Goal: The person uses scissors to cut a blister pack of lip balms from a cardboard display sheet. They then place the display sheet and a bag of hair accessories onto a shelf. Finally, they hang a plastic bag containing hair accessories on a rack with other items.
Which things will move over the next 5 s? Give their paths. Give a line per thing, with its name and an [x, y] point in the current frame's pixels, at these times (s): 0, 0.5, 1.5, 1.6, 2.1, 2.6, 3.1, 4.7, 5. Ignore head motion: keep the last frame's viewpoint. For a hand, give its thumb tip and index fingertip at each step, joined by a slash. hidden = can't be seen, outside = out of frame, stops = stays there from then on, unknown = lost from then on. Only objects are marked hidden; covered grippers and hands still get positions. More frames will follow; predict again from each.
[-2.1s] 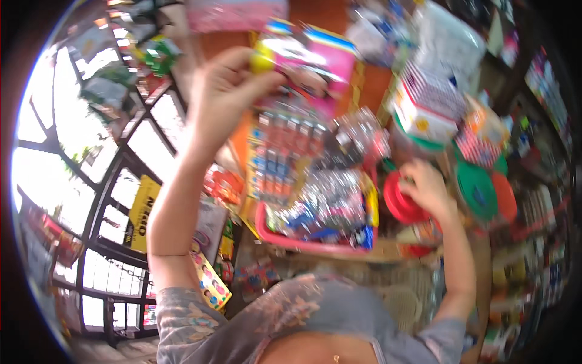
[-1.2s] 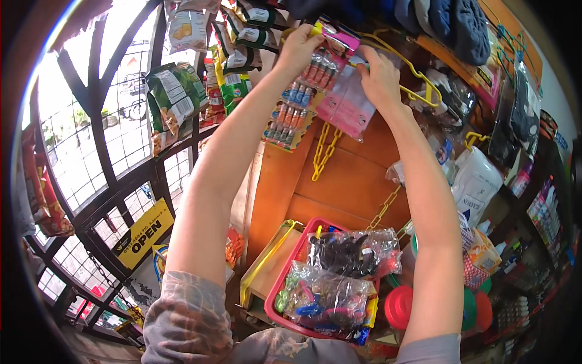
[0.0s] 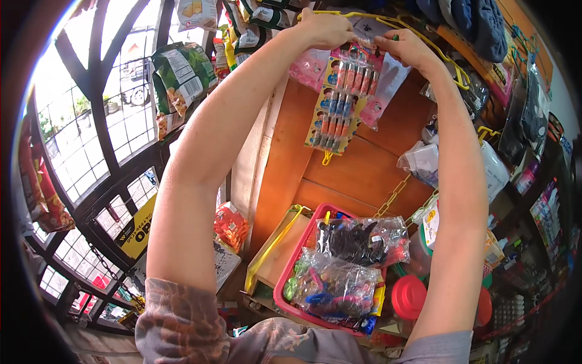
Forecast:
lip balm display card: [344, 96] [341, 98] [313, 83] [329, 96] [325, 98] [320, 103] [325, 95] [346, 139] [346, 139]
green clothespin: [395, 37] [396, 33] [396, 32] hidden hidden hidden [347, 37] hidden hidden
yellow plastic hanger: [387, 25] [376, 22] [376, 45] [374, 49] [415, 61] [414, 62] [415, 58] hidden hidden
left hand: [354, 39]/[345, 36] [347, 39]/[343, 34] [325, 31]/[316, 29] [332, 37]/[324, 37] [319, 35]/[319, 34] [321, 29]/[317, 25] [329, 47]/[325, 46] unknown
right hand: [374, 39]/[381, 52] [379, 30]/[385, 29] [376, 34]/[381, 26] [371, 27]/[377, 24] [345, 24]/[354, 4] [337, 32]/[346, 2] [351, 53]/[358, 16] [488, 286]/[489, 282] [464, 306]/[467, 298]

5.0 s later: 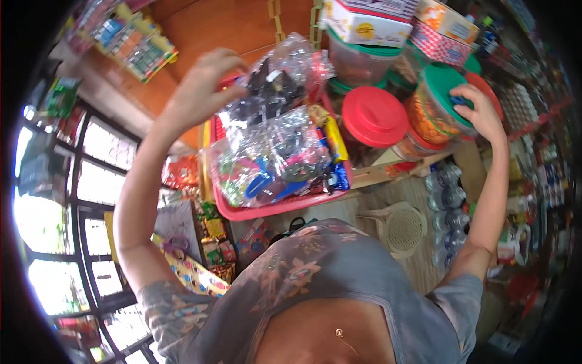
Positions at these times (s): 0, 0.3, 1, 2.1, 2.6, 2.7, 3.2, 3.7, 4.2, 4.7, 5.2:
clear plastic bags of hair clips: [273, 132] [273, 132] [280, 135] [73, 141] [69, 233] [67, 234] [95, 215] [97, 203] [97, 209] [96, 214] [92, 226]
blue clothespin: [459, 101] [457, 82] hidden hidden hidden hidden hidden hidden hidden hidden hidden
left hand: [240, 88]/[240, 70] [262, 140]/[256, 123] [268, 157]/[273, 131] [40, 185]/[31, 167] unknown
right hand: [461, 105]/[458, 93] [457, 90]/[456, 86] [339, 64]/[346, 53] [329, 65]/[314, 36] [273, 149]/[213, 147] [271, 150]/[216, 148] [277, 152]/[237, 150] [293, 153]/[253, 148] [301, 167]/[277, 162] [306, 179]/[287, 170] [248, 207]/[207, 214]

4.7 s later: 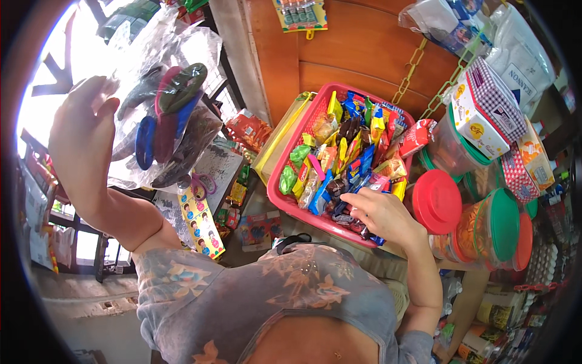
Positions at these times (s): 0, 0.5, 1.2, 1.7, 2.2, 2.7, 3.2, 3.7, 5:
clear plastic bags of hair clips: [166, 109] [157, 116] [156, 129] [153, 141] [187, 150] [331, 138] [348, 138] [350, 141] [384, 126]
blue clothespin: hidden hidden hidden hidden [333, 128] hidden hidden hidden [462, 147]
left hand: [106, 101]/[99, 80] [94, 102]/[89, 81] [100, 122]/[91, 103] [99, 136]/[90, 116] [133, 141]/[140, 121] [303, 109]/[318, 88] [338, 105]/[346, 87] [355, 105]/[383, 65] [372, 88]/[377, 68]
right hand: [356, 214]/[346, 196] [300, 204]/[263, 185] [307, 193]/[283, 169] [305, 191]/[286, 172] [298, 128]/[298, 120] [368, 84]/[360, 72] [415, 100]/[406, 98] [400, 132]/[405, 117] [440, 137]/[446, 137]

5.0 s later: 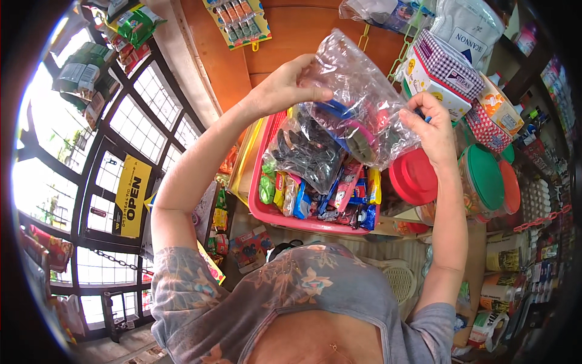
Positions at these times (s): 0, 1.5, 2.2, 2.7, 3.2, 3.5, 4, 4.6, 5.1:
clear plastic bags of hair clips: [346, 118] [357, 104] [319, 105] [334, 109] [334, 112] [329, 104] outside outside outside
left hand: [327, 85]/[328, 64] [301, 98]/[310, 87] [300, 66]/[312, 40] [319, 77]/[325, 57] [337, 69]/[330, 52] [319, 61]/[313, 53] outside outside outside
right hand: [402, 115]/[408, 113] [413, 76]/[418, 77] [345, 63]/[340, 55] [370, 100]/[362, 76] [372, 77]/[374, 65] [384, 73]/[384, 62] outside outside outside

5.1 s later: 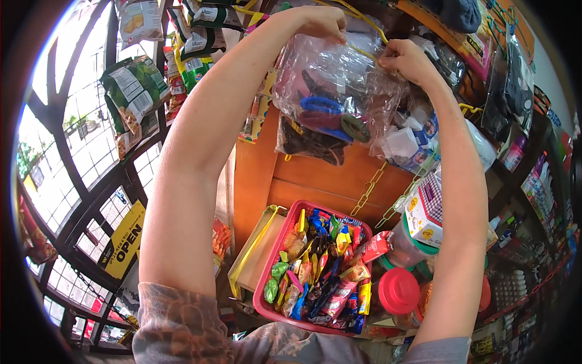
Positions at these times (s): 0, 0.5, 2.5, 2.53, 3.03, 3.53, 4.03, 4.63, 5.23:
clear plastic bags of hair clips: [332, 98] [333, 90] [336, 106] [337, 106] [340, 109] [337, 108] [345, 109] [338, 101] [326, 98]
blue clothespin: hidden hidden hidden hidden [389, 29] [361, 52] [367, 51] [365, 46] [365, 46]
yellow plastic hanger: [353, 27] [318, 2] [349, 18] [349, 19] [326, 9] [330, 11] [340, 12] [356, 19] [356, 19]
left hand: [338, 42]/[335, 37] [347, 35]/[339, 29] [349, 52]/[345, 45] [348, 52]/[344, 44] [349, 53]/[344, 47] [348, 53]/[341, 46] [354, 51]/[346, 45] [310, 61]/[299, 62] [302, 60]/[294, 59]
right hand: [382, 62]/[389, 59] [383, 62]/[388, 61] [402, 69]/[393, 65] [401, 69]/[393, 66] [384, 39]/[376, 16] [364, 45]/[357, 26] [363, 39]/[364, 31] [371, 64]/[373, 51] [364, 65]/[366, 57]

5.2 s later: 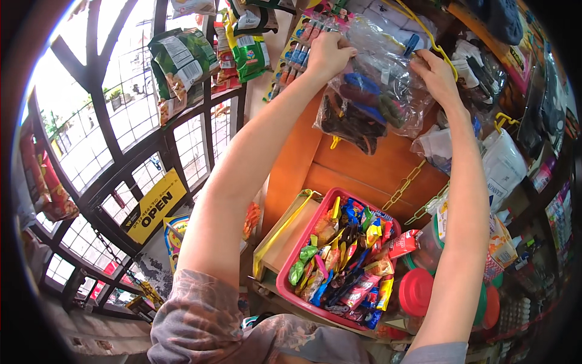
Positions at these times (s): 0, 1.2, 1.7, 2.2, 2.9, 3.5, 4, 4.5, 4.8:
clear plastic bags of hair clips: [373, 89] [367, 128] [367, 128] [367, 128] hidden hidden hidden hidden hidden
yellow cardboard display sheet: [176, 238] [176, 238] [176, 238] [193, 285] [158, 276] [235, 298] [265, 359] outside hidden
purple-handled scissors: hidden [202, 262] [202, 262] [202, 262] [238, 291] outside hidden hidden hidden
left hand: [353, 50]/[345, 48] [318, 98]/[312, 57] [194, 261]/[197, 238] [199, 280]/[178, 248] [151, 262]/[146, 240] [224, 279]/[229, 253] [273, 318]/[300, 310] outside outside
right hand: [412, 62]/[413, 55] [398, 157]/[395, 126] [370, 298]/[355, 284] [258, 318]/[243, 304] [261, 301]/[260, 298] outside outside unknown

